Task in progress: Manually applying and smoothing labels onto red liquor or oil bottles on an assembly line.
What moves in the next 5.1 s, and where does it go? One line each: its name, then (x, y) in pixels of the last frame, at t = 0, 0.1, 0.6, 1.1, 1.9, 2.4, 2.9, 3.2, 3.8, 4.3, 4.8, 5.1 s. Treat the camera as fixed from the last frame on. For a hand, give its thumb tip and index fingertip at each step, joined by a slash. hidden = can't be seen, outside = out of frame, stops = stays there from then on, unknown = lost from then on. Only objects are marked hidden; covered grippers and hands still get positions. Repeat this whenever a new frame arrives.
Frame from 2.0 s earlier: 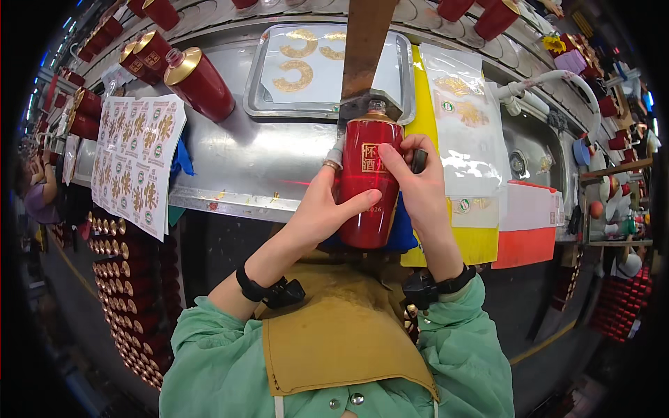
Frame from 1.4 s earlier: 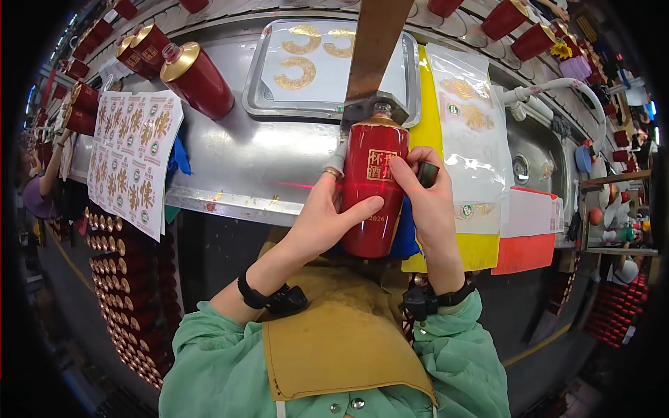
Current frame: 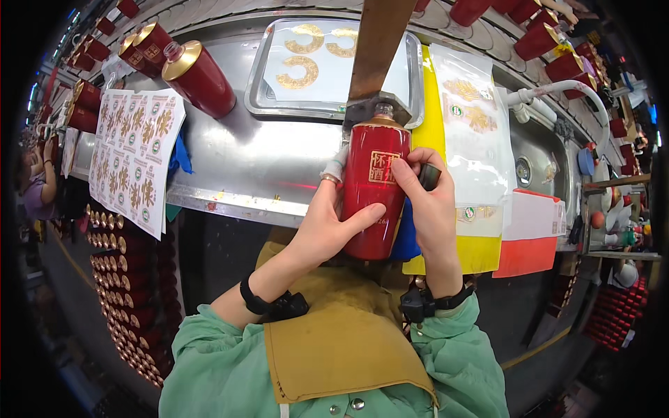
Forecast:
red bottle with gold shoulder: (375, 188) (376, 188) (375, 186) (374, 184) (373, 183) (375, 185) (376, 186) (376, 182) (380, 187) (380, 189) (389, 208) (389, 208)
dark green scraper: (429, 177) (429, 177) (412, 228) (390, 251) (389, 253) (419, 224) (424, 121) (364, 201) (422, 125) (420, 138) (402, 163) (389, 179)
left hand: (383, 206)/(357, 156) (384, 206)/(357, 156) (379, 203)/(358, 149) (379, 206)/(356, 148) (379, 205)/(355, 147) (381, 207)/(356, 146) (384, 209)/(352, 150) (384, 209)/(353, 148) (347, 233)/(362, 166) (362, 258)/(374, 199) (292, 255)/(309, 166) (247, 215)/(276, 130)
right hand: (391, 162)/(404, 160) (393, 160)/(405, 158) (420, 216)/(418, 198) (394, 238)/(394, 222) (391, 236)/(394, 224) (425, 207)/(419, 193) (435, 133)/(423, 117) (388, 201)/(373, 185) (418, 154)/(420, 135) (422, 152)/(430, 126) (366, 200)/(349, 187) (375, 139)/(366, 123)

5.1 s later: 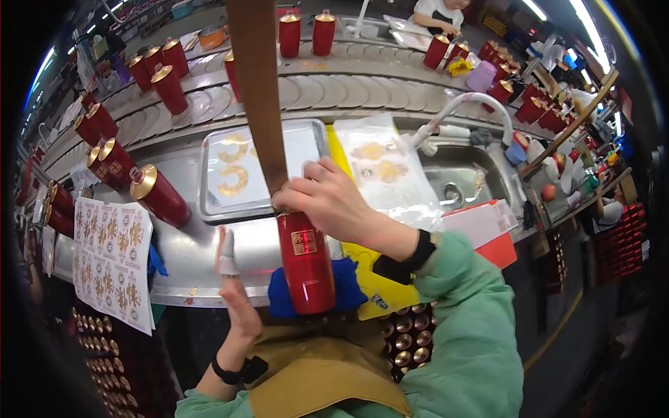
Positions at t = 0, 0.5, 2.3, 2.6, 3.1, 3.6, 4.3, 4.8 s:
red bottle with gold shoulder: (305, 259) (305, 254) (308, 255) (349, 304) (475, 343) (450, 380) hidden hidden
dark green scraper: (311, 247) (300, 272) (293, 161) (361, 218) (517, 362) hidden hidden hidden
left hand: (216, 294)/(225, 231) (225, 250)/(274, 233) (261, 228)/(287, 227) (325, 283)/(328, 254) (430, 332)/(456, 274) (308, 263)/(318, 239) (236, 257)/(203, 225) (169, 177)/(146, 167)
right hand: (293, 221)/(283, 211) (317, 280)/(305, 281) (313, 171)/(306, 159) (333, 235)/(351, 215) (507, 350)/(510, 346) (452, 384)/(455, 383) (456, 366)/(456, 367) (484, 298)/(485, 293)

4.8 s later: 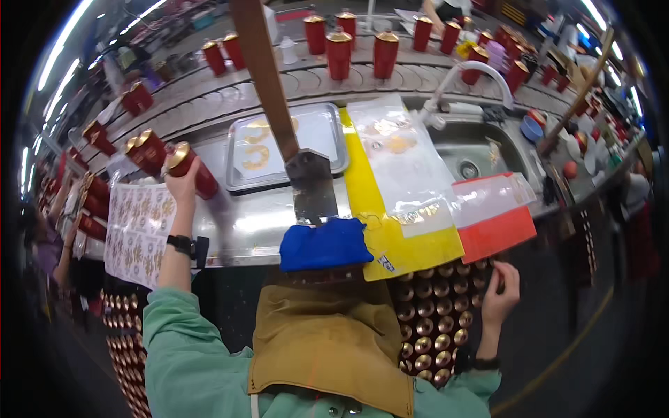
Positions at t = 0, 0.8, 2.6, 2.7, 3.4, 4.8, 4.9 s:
red bottle with gold shoulder: (192, 172) (251, 224) (238, 206) (238, 203) (251, 214) stops
dark green scraper: hidden hidden (335, 210) (333, 210) (311, 205) (277, 217) (279, 215)
curved gold decal: hidden hidden (311, 171) (309, 171) (292, 159) (249, 188) (250, 187)
left hand: (198, 158)/(178, 152) (270, 227)/(236, 210) (238, 198)/(227, 185) (255, 205)/(227, 187) (267, 229)/(219, 193) (233, 221)/(213, 201) (235, 223)/(215, 204)
right hand: (498, 271)/(498, 264) (305, 150)/(301, 145) (311, 200)/(312, 180) (309, 201)/(310, 181) (290, 189)/(292, 167) (253, 216)/(258, 199) (253, 214)/(259, 198)

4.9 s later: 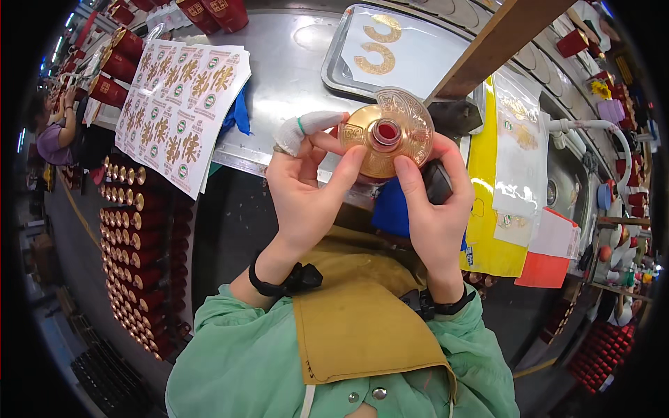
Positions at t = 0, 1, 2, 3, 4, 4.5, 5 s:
dark green scraper: (437, 183) (440, 182) (440, 176) (440, 176) (442, 176) (437, 166) (434, 169)
left hand: (360, 157)/(337, 114) (355, 157)/(328, 112) (359, 150)/(333, 104) (358, 150)/(334, 104) (363, 152)/(334, 107) (357, 138)/(343, 95) (358, 127)/(369, 102)
right hand: (397, 160)/(413, 139) (404, 160)/(417, 132) (407, 152)/(422, 125) (406, 153)/(422, 123) (407, 152)/(422, 125) (382, 155)/(408, 115) (387, 154)/(409, 116)

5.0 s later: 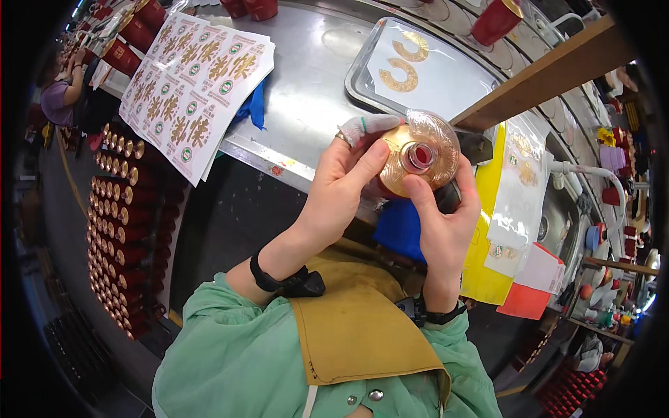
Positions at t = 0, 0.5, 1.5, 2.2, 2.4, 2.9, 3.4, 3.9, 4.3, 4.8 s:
red bottle with gold shoulder: (409, 164) (410, 165) (402, 157) (401, 147) (400, 146) (400, 146) (400, 144) (395, 149) (388, 154) (393, 146)
dark green scraper: (447, 198) (446, 199) (451, 204) (458, 186) (458, 188) (456, 194) (460, 183) (454, 189) (479, 194) (430, 184)
curved gold decal: (441, 148) (443, 149) (436, 144) (429, 141) (431, 140) (428, 147) (424, 144) (406, 157) (399, 164) (404, 156)
left hand: (383, 146)/(396, 122) (386, 139)/(398, 124) (428, 182)/(404, 136) (416, 186)/(401, 126) (415, 178)/(396, 128) (423, 180)/(401, 129) (419, 172)/(410, 139) (411, 174)/(392, 127) (400, 192)/(399, 136) (401, 186)/(376, 117)
right hand: (406, 176)/(431, 142) (405, 177)/(433, 142) (425, 168)/(436, 156) (431, 155)/(436, 154) (431, 155)/(437, 156) (426, 161)/(438, 164) (430, 152)/(437, 159) (423, 157)/(430, 165) (439, 162)/(463, 151) (387, 163)/(428, 130)

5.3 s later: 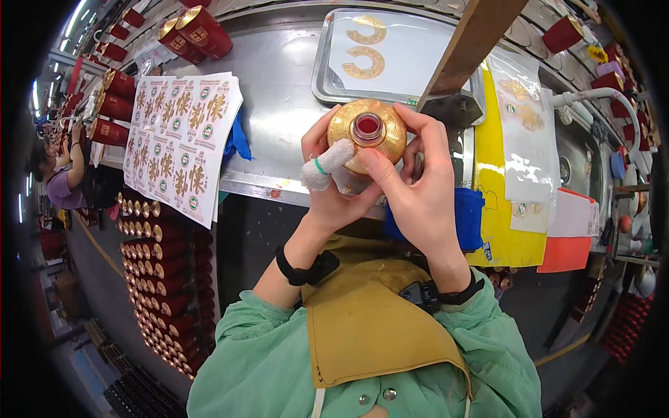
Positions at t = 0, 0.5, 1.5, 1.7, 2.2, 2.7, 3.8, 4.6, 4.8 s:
red bottle with gold shoulder: (367, 141) (370, 145) (371, 143) (371, 142) (372, 142) (370, 148) (385, 148) (389, 153) (388, 155)
dark green scraper: (417, 167) (428, 176) (429, 177) (430, 175) (429, 177) (414, 145) (376, 172) (388, 174) hidden
curved gold decal: (384, 142) (386, 151) (391, 143) (390, 143) (392, 139) (382, 158) (390, 154) (391, 159) (397, 161)
left hand: (391, 174)/(336, 116) (353, 142)/(349, 105) (383, 167)/(354, 101) (384, 166)/(354, 102) (388, 159)/(357, 104) (409, 177)/(352, 109) (414, 165)/(366, 117) (411, 176)/(369, 124) (412, 185)/(374, 124)
right hand: (365, 156)/(396, 113) (392, 145)/(400, 124) (384, 152)/(397, 126) (385, 152)/(398, 125) (400, 149)/(402, 125) (447, 160)/(431, 143) (410, 197)/(395, 179) (417, 216)/(397, 201) (413, 229)/(392, 219)

